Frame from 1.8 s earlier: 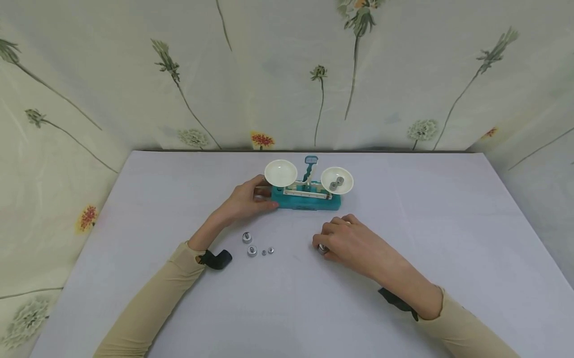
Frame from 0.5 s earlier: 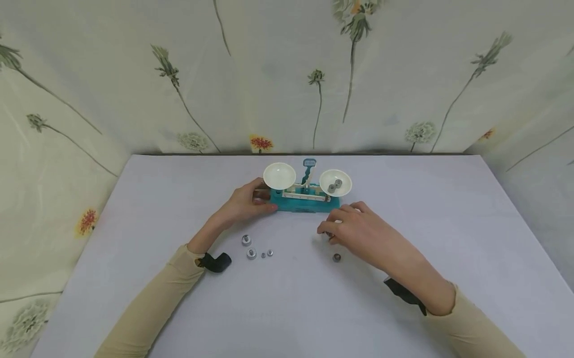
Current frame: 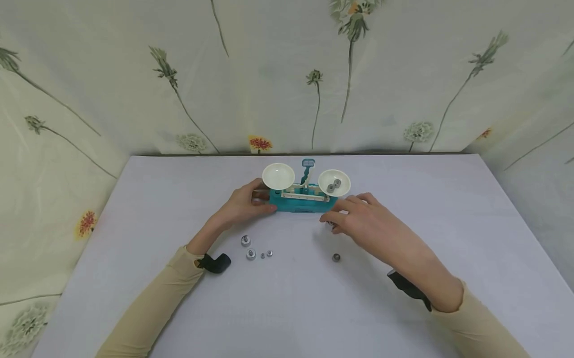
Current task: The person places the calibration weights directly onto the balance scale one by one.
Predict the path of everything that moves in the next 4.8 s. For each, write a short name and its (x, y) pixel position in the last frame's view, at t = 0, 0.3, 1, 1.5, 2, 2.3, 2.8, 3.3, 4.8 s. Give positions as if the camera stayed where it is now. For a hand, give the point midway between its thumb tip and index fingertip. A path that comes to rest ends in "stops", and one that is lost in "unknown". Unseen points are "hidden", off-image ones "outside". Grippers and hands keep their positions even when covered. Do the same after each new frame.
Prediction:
large silver calibration weight: (330, 226) (332, 220) (336, 208) (338, 201) (339, 191) (339, 189) (339, 185) (338, 185) (340, 180)
right hand: (340, 228) (344, 223) (346, 210) (347, 203) (348, 195) (348, 193) (346, 188) stops

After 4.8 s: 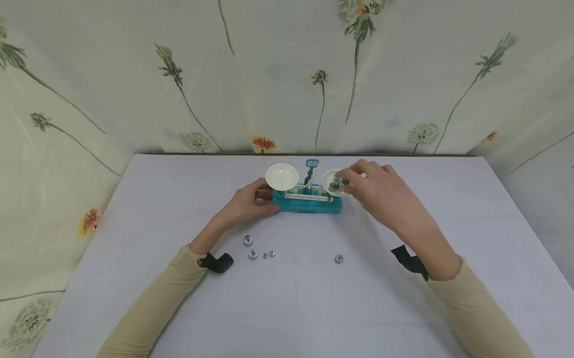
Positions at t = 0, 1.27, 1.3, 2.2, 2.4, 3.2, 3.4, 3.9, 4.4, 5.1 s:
medium silver calibration weight: (339, 259) (339, 259) (339, 259) (339, 258) (338, 258) (332, 249) (331, 246) (330, 242) stops
right hand: (352, 186) (348, 232) (348, 233) (343, 247) (341, 247) (338, 241) stops

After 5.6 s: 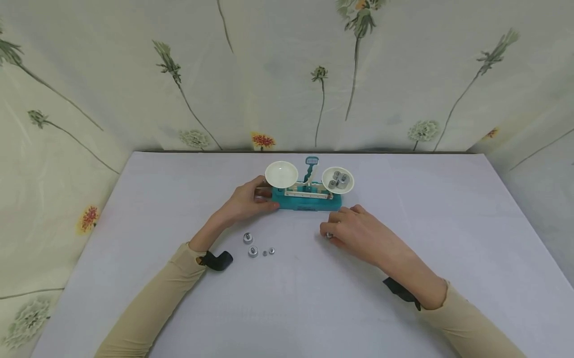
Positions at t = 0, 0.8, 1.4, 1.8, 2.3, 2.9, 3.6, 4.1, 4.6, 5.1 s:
medium silver calibration weight: (329, 235) (333, 224) (336, 219) (338, 211) (341, 205) (340, 191) stops
right hand: (339, 237) (343, 227) (344, 221) (347, 213) (350, 207) (350, 195) (350, 190) stops

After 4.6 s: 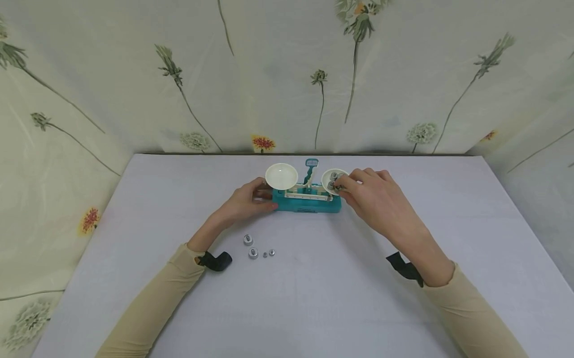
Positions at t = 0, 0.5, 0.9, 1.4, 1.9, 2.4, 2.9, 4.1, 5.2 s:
left hand: (287, 196) (288, 197) (287, 197) (287, 196) (287, 196) (286, 196) (286, 194) (286, 194) (276, 192)

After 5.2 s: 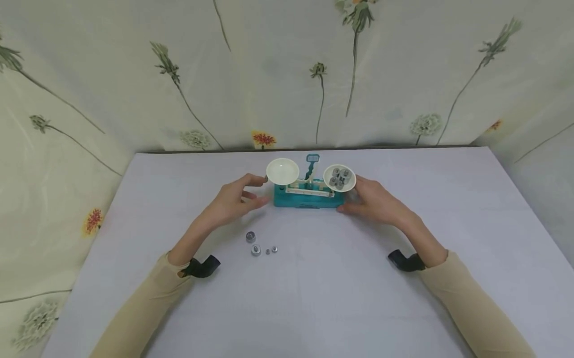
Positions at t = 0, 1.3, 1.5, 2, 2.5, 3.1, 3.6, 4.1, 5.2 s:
left hand: (278, 189) (275, 214) (273, 217) (271, 224) (267, 228) (268, 231) stops

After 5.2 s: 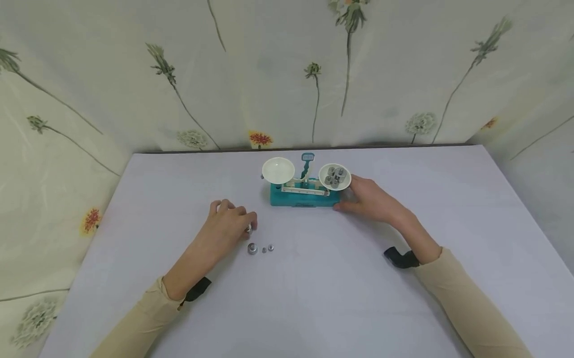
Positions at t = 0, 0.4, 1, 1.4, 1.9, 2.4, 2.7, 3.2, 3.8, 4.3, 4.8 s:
large silver calibration weight: (248, 229) (248, 228) (252, 227) (255, 219) (255, 207) (256, 200) (257, 194) (258, 187) (261, 176) (268, 169) (273, 165)
left hand: (263, 231) (263, 231) (266, 227) (268, 218) (267, 207) (265, 199) (266, 194) (269, 188) (275, 176) (282, 171) (287, 166)

